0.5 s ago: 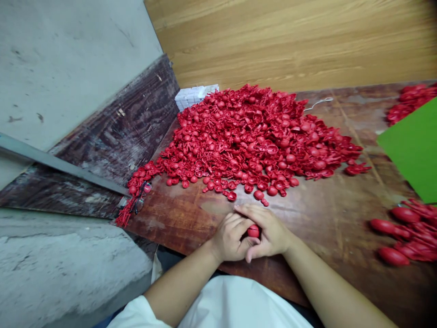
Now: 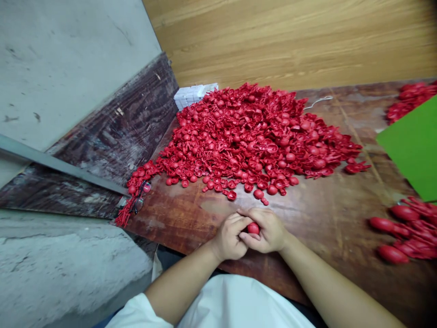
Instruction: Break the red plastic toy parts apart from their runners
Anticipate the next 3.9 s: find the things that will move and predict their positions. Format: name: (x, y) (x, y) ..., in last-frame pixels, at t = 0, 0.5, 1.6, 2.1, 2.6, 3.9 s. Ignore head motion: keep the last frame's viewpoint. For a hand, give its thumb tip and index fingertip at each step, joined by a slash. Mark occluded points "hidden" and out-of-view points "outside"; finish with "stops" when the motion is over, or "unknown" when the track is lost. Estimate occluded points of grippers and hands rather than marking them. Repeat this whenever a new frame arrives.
left hand: (256, 236)/(259, 234) (256, 232)/(254, 221) (258, 243)/(256, 221) (266, 253)/(248, 225) (262, 242)/(249, 236) (261, 242)/(244, 235)
right hand: (242, 236)/(237, 212) (244, 250)/(240, 202) (251, 228)/(234, 211) (240, 237)/(239, 234) (237, 238)/(232, 232) (242, 264)/(234, 231)

